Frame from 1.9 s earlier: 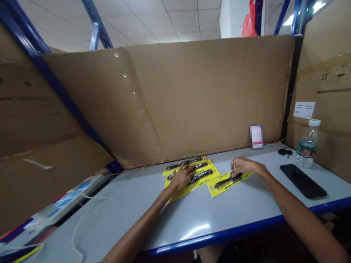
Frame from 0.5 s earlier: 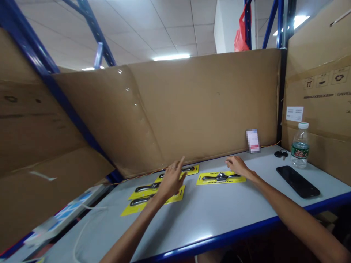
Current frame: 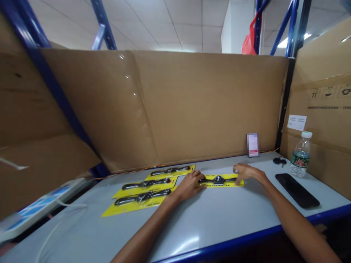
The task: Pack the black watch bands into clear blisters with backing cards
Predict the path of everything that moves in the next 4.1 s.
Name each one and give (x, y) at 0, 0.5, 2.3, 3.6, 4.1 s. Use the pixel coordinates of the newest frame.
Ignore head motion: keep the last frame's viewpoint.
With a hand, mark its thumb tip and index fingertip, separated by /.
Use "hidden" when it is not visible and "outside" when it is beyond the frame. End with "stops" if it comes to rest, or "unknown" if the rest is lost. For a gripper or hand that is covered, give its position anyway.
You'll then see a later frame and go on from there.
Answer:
black double-handled tool: (218, 180) (217, 184) (213, 174) hidden hidden
yellow backing card with white back: (219, 185) (219, 188) (212, 173) (213, 177) (217, 178)
clear plastic blister: (218, 180) (217, 184) (213, 173) hidden hidden
right hand: (237, 187)/(233, 174) (233, 186)/(229, 175) (234, 168)/(235, 169) (230, 162)/(233, 160) (224, 177)/(227, 179)

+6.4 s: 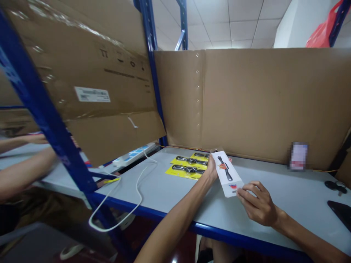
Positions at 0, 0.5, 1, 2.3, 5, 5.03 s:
black double-handled tool: hidden (209, 152) (202, 159) (254, 177) (242, 162) (242, 162)
yellow backing card with white back: (227, 173) (225, 181) (264, 171) (268, 177) stops
clear plastic blister: (214, 151) (212, 150) (204, 161) (238, 177) (236, 153) (236, 153)
left hand: (217, 151)/(226, 153) (208, 151)/(218, 151) (193, 150)/(202, 148) (237, 172)/(236, 173) (243, 166)/(242, 177) (243, 166)/(242, 177)
right hand: (242, 196)/(236, 201) (244, 207)/(234, 210) (303, 174)/(304, 170) (250, 168)/(252, 169) (238, 155)/(237, 155) (240, 156)/(238, 157)

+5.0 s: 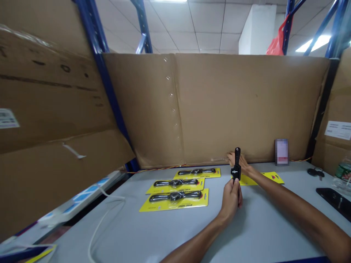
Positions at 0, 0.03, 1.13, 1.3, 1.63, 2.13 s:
yellow backing card with white back: (262, 179) (262, 179) (257, 179) (258, 179) (263, 182) (269, 178)
clear plastic blister: (226, 161) (226, 161) (254, 167) stops
left hand: (239, 176)/(239, 188) (239, 176)/(239, 188) (234, 174)/(228, 183) (235, 174)/(229, 182) (239, 175)/(232, 185) unknown
right hand: (229, 161)/(227, 162) (231, 163)/(229, 164) (254, 181)/(249, 183) (256, 184)/(253, 188) (257, 182)/(256, 185) (238, 174)/(240, 186)

